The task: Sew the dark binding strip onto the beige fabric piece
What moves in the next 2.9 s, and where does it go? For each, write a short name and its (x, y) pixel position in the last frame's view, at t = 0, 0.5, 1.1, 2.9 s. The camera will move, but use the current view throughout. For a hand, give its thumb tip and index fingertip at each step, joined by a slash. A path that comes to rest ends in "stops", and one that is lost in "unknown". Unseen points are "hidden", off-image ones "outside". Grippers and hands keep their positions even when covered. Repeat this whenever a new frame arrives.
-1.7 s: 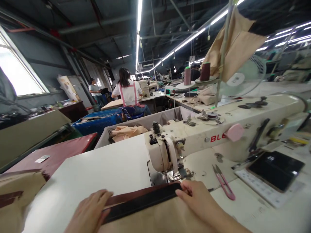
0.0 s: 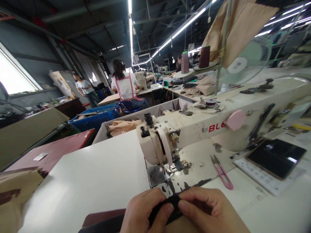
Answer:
beige fabric piece with dark binding strip: (175, 225) (171, 224) (144, 214) (138, 204)
left hand: (168, 205)/(165, 217) (167, 200)/(159, 213) (161, 178)/(162, 180) (138, 194)/(139, 176)
right hand: (178, 205)/(173, 205) (189, 204)/(176, 195) (174, 189)/(169, 192) unknown

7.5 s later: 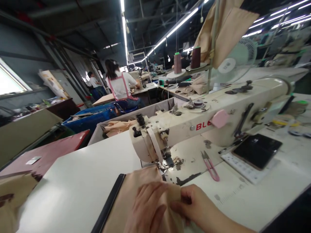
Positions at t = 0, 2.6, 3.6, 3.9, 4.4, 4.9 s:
beige fabric piece with dark binding strip: (134, 197) (129, 194) (123, 166) (125, 161) (126, 193) (118, 211)
left hand: (164, 198)/(169, 183) outside/(164, 211) (152, 195)/(159, 178) (149, 181)/(155, 169) (137, 200)/(141, 181) unknown
right hand: (173, 207)/(180, 213) (175, 218)/(181, 221) (174, 201)/(162, 185) (174, 201)/(163, 186) (189, 204)/(176, 190) (174, 202)/(171, 190)

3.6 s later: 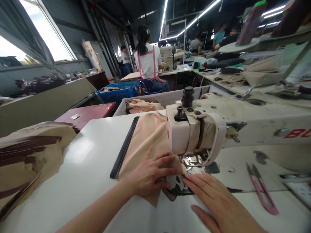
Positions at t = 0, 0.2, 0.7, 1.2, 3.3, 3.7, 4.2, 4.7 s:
beige fabric piece with dark binding strip: (143, 146) (146, 141) (143, 173) (135, 191) (129, 190) (129, 184) (131, 171) (133, 158)
left hand: (170, 187)/(182, 173) (169, 171)/(178, 161) (154, 184)/(159, 167) unknown
right hand: (196, 204)/(184, 182) (196, 204)/(185, 183) (231, 230)/(208, 200) (203, 212)/(197, 193) outside/(187, 227) (192, 228)/(188, 232) (197, 198)/(190, 204) (199, 183)/(182, 175)

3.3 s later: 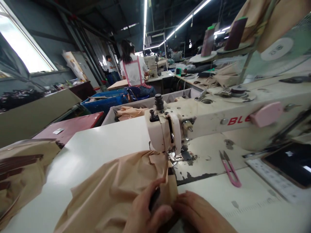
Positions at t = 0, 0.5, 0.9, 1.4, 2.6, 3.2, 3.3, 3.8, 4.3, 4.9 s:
beige fabric piece with dark binding strip: (119, 191) (120, 187) (121, 174) (122, 162) (121, 159) (121, 160) (121, 159) (120, 160) (120, 157) (119, 156)
left hand: (168, 203)/(163, 178) (170, 202)/(176, 192) (171, 187)/(173, 179) (168, 166)/(173, 163) (168, 169)/(172, 166) (168, 166)/(172, 168) (169, 167)/(173, 168) (167, 168)/(173, 167) (166, 161)/(169, 165) (163, 156)/(167, 160)
right hand: (184, 218)/(173, 212) (178, 214)/(176, 220) (180, 186)/(177, 194) (181, 173)/(168, 169) (183, 176)/(170, 171) (182, 178)/(169, 171) (182, 177)/(170, 172) (188, 173)/(173, 167) (186, 173)/(171, 164) (187, 174)/(174, 166)

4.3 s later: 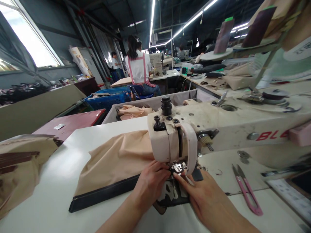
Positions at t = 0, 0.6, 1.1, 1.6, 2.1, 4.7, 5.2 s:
beige fabric piece with dark binding strip: (117, 165) (116, 164) (117, 160) (110, 182) (155, 229) outside (131, 215)
left hand: (169, 174)/(173, 179) (165, 166)/(170, 171) (162, 167)/(167, 169) (144, 181)/(147, 176) (157, 215)/(154, 229) (169, 227)/(160, 232) (166, 183)/(166, 185)

